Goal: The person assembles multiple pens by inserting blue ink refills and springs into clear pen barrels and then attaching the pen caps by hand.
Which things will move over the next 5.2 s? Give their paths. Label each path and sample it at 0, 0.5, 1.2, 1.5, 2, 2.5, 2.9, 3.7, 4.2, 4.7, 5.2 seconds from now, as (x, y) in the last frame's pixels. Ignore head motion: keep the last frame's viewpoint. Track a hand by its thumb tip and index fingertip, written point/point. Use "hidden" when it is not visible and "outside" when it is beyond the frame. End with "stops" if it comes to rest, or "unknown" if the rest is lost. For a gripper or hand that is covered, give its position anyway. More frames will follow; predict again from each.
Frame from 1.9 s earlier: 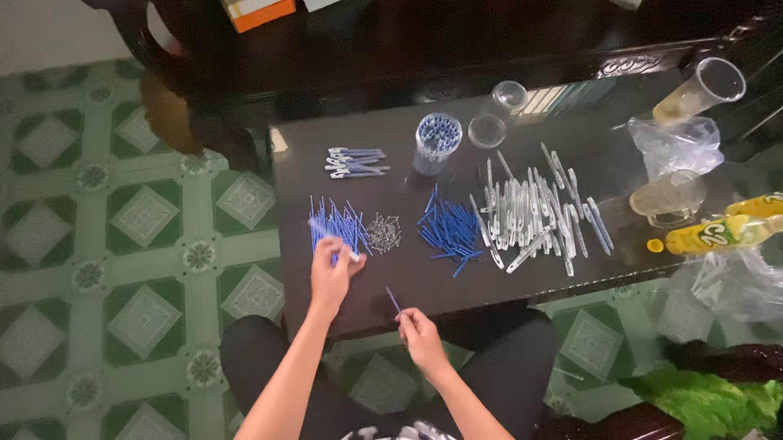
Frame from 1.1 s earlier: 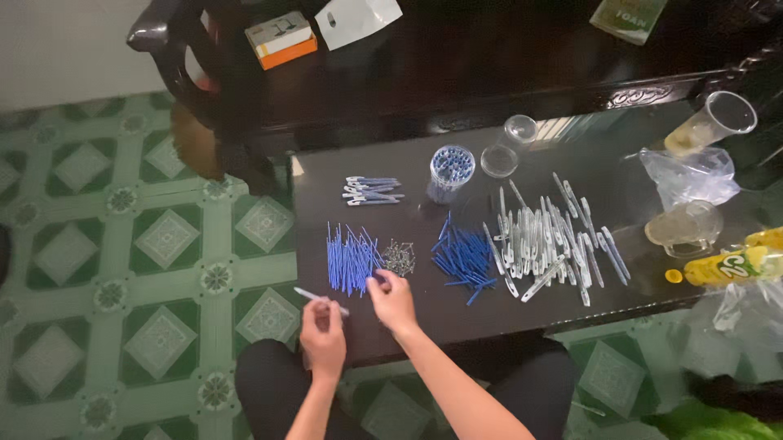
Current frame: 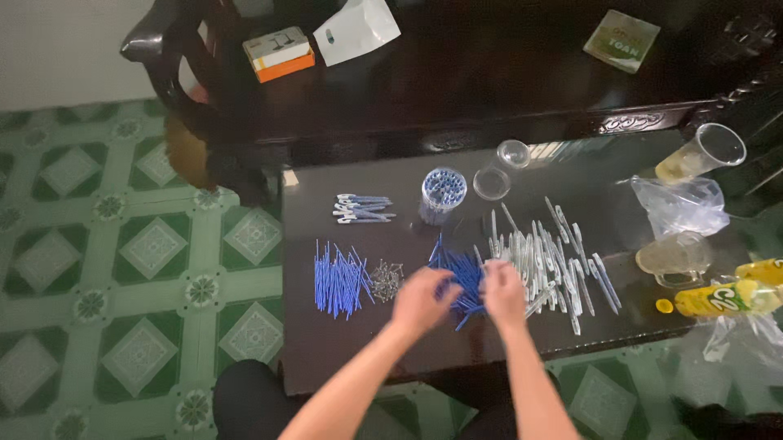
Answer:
clear pen with blue insert: (365, 221) (364, 230) (371, 343) (376, 346) (358, 331) (322, 293) (341, 273) (332, 298) (335, 264) (446, 294) hidden
blue ink refill: hidden hidden hidden hidden (384, 356) (393, 346) (399, 289) (402, 295) stops
left hand: (455, 288)/(451, 276) (346, 234)/(349, 229) (374, 348)/(379, 344) (382, 352)/(385, 352) (368, 337)/(372, 337) (335, 298)/(335, 296) (352, 280)/(350, 275) (345, 305)/(343, 299) (348, 271)/(351, 271) (349, 354)/(350, 341) (352, 235)/(351, 225)
right hand: (482, 263)/(478, 277) (524, 274)/(524, 271) (391, 365)/(395, 385) (392, 374)/(394, 389) (387, 369)/(377, 362) (401, 363)/(391, 372) (398, 304)/(394, 308) (359, 325)/(353, 325) (396, 332)/(386, 343) (441, 291)/(434, 303) (467, 290)/(470, 280)

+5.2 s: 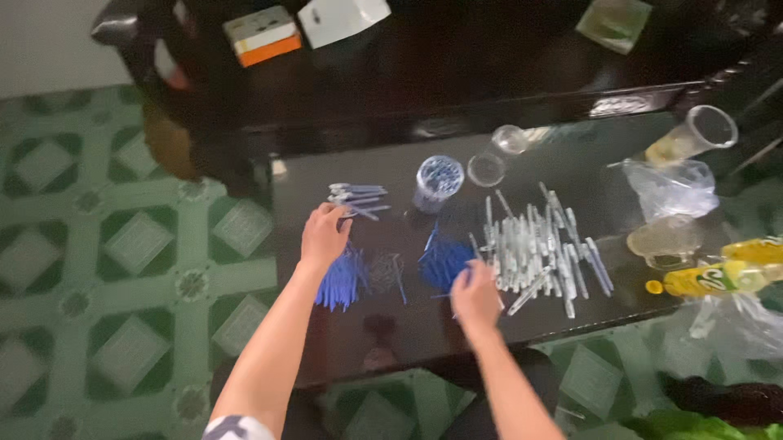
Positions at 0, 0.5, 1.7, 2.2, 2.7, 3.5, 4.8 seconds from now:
clear pen with blue insert: (358, 211) (351, 233) (349, 317) (374, 253) (301, 288) (343, 335) hidden
clear pen with blue insert: (366, 210) (366, 210) (366, 210) (366, 210) (366, 210) (366, 210) (375, 278)
blue ink refill: hidden hidden (380, 347) (412, 303) (357, 282) hidden hidden
left hand: (348, 223)/(347, 213) (350, 224)/(351, 217) (352, 318)/(354, 322) (385, 253)/(381, 254) (312, 286)/(312, 286) (345, 335)/(348, 328) (377, 277)/(380, 280)
right hand: (465, 275)/(468, 265) (415, 301)/(410, 298) (384, 352)/(383, 365) (411, 325)/(405, 327) (350, 296)/(354, 293) (352, 297)/(352, 303) (395, 296)/(397, 314)

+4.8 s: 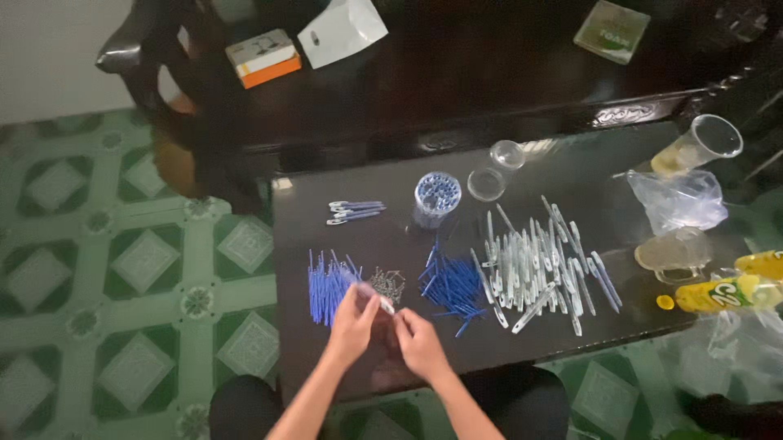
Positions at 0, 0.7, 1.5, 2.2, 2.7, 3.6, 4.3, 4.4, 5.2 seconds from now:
clear pen with blue insert: (374, 297) (351, 354) (327, 341) (354, 332) (369, 277) (511, 286) hidden hidden hidden
clear pen with blue insert: (354, 218) (354, 218) (354, 218) (354, 218) (354, 218) (354, 218) (359, 223) (351, 217) (360, 369)
blue ink refill: hidden hidden (374, 368) (387, 363) (398, 348) hidden hidden hidden hidden
left hand: (376, 296)/(378, 299) (360, 350)/(361, 356) (334, 340)/(334, 342) (363, 331)/(362, 336) (377, 278)/(374, 283) (405, 333)/(406, 332) (346, 231)/(346, 238) (353, 230)/(352, 227) (374, 374)/(375, 383)
right hand: (394, 316)/(397, 334) (387, 378)/(391, 394) (387, 386)/(388, 389) (398, 376)/(396, 384) (401, 372)/(395, 376) (502, 292)/(503, 296) (450, 294)/(453, 283) (434, 304)/(426, 300) (386, 390)/(381, 409)

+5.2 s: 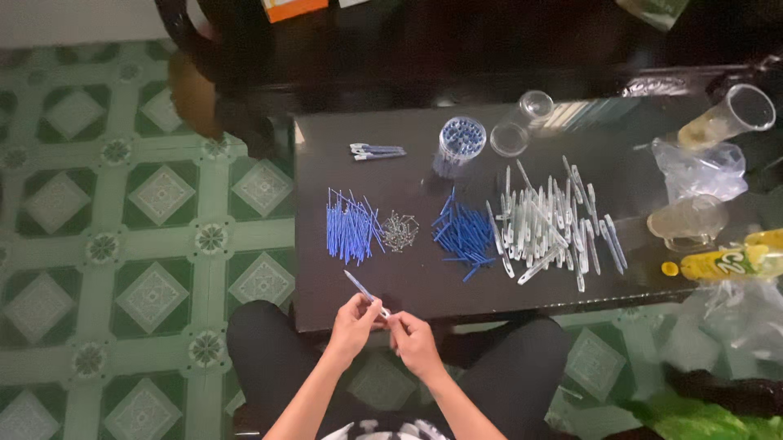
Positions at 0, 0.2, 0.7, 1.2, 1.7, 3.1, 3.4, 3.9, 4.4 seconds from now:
clear pen with blue insert: (367, 295) (361, 292) (370, 278) (364, 227) (338, 213) hidden hidden hidden hidden
clear pen with blue insert: (379, 156) (379, 156) (379, 156) (379, 156) (379, 156) (385, 155) (388, 159) (373, 283) (353, 274)
blue ink refill: hidden hidden hidden (409, 301) (372, 247) hidden hidden hidden hidden
left hand: (379, 302)/(380, 310) (372, 294)/(376, 301) (380, 281)/(382, 285) (374, 233)/(378, 234) (351, 219)/(353, 221) (374, 166)/(376, 159) (373, 163)/(374, 161) (377, 293)/(383, 295) (361, 276)/(363, 283)
right hand: (390, 316)/(384, 332) (391, 320)/(388, 328) (392, 309)/(387, 312) (414, 316)/(404, 324) (374, 260)/(367, 263) (479, 249)/(484, 238) (464, 264)/(461, 263) (393, 308)/(390, 327) (392, 328)/(391, 337)

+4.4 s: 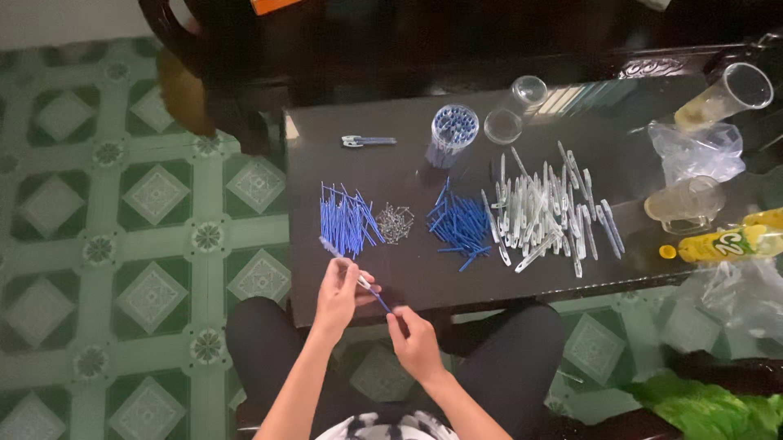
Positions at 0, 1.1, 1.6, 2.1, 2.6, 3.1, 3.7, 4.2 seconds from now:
clear pen with blue insert: (346, 264) (370, 202) (331, 201) (374, 282) (543, 207) hidden hidden hidden
clear pen with blue insert: (368, 143) (368, 143) (368, 143) (368, 143) (368, 143) (373, 140) (399, 208) (366, 295)
blue ink refill: (380, 301) (408, 277) (366, 248) hidden hidden hidden hidden hidden
left hand: (355, 267)/(358, 273) (376, 210)/(376, 215) (345, 208)/(345, 209) (378, 296)/(383, 296) (390, 249)/(392, 252) (362, 150)/(361, 143) (398, 222)/(402, 214) (379, 299)/(376, 298)
right hand: (389, 317)/(388, 326) (414, 296)/(405, 301) (368, 265)/(359, 266) (378, 285)/(372, 290) (537, 205)/(537, 212) (468, 219)/(475, 204) (415, 266)/(408, 263) (397, 308)/(396, 325)

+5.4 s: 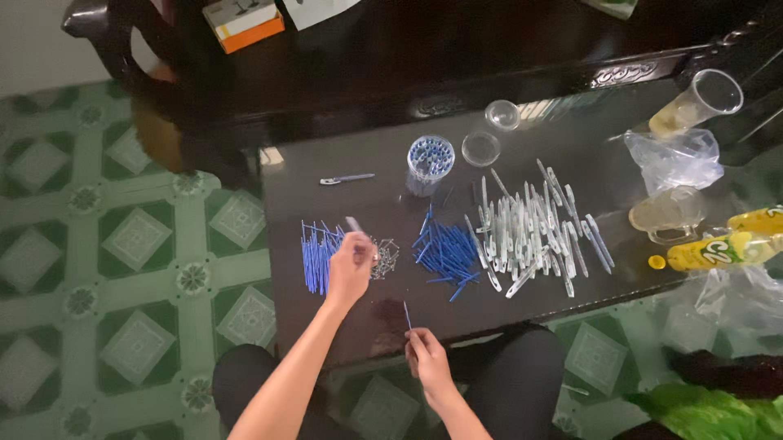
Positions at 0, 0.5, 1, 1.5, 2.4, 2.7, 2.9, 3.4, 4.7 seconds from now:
clear pen with blue insert: (361, 238) (319, 266) (319, 246) (445, 255) hidden hidden hidden hidden hidden
clear pen with blue insert: (347, 178) (347, 178) (347, 178) (347, 178) (343, 250) (352, 318) (356, 327) (338, 319) (326, 280)
blue ink refill: (407, 319) (367, 295) hidden hidden hidden hidden hidden hidden hidden
blue ink refill: hidden hidden hidden hidden hidden hidden hidden (374, 349) (380, 315)
left hand: (374, 248)/(370, 244) (331, 281)/(340, 280) (332, 251)/(326, 252) (423, 283)/(417, 264) (355, 257)/(352, 254) (363, 326)/(362, 323) (364, 335)/(367, 325) (350, 324)/(348, 326) (337, 298)/(349, 301)
right hand: (414, 330)/(403, 338) (373, 310)/(366, 314) (426, 301)/(415, 293) (433, 256)/(433, 260) (407, 277)/(402, 283) (383, 336)/(383, 362) (377, 356)/(377, 370) (381, 363)/(374, 356) (394, 331)/(385, 336)

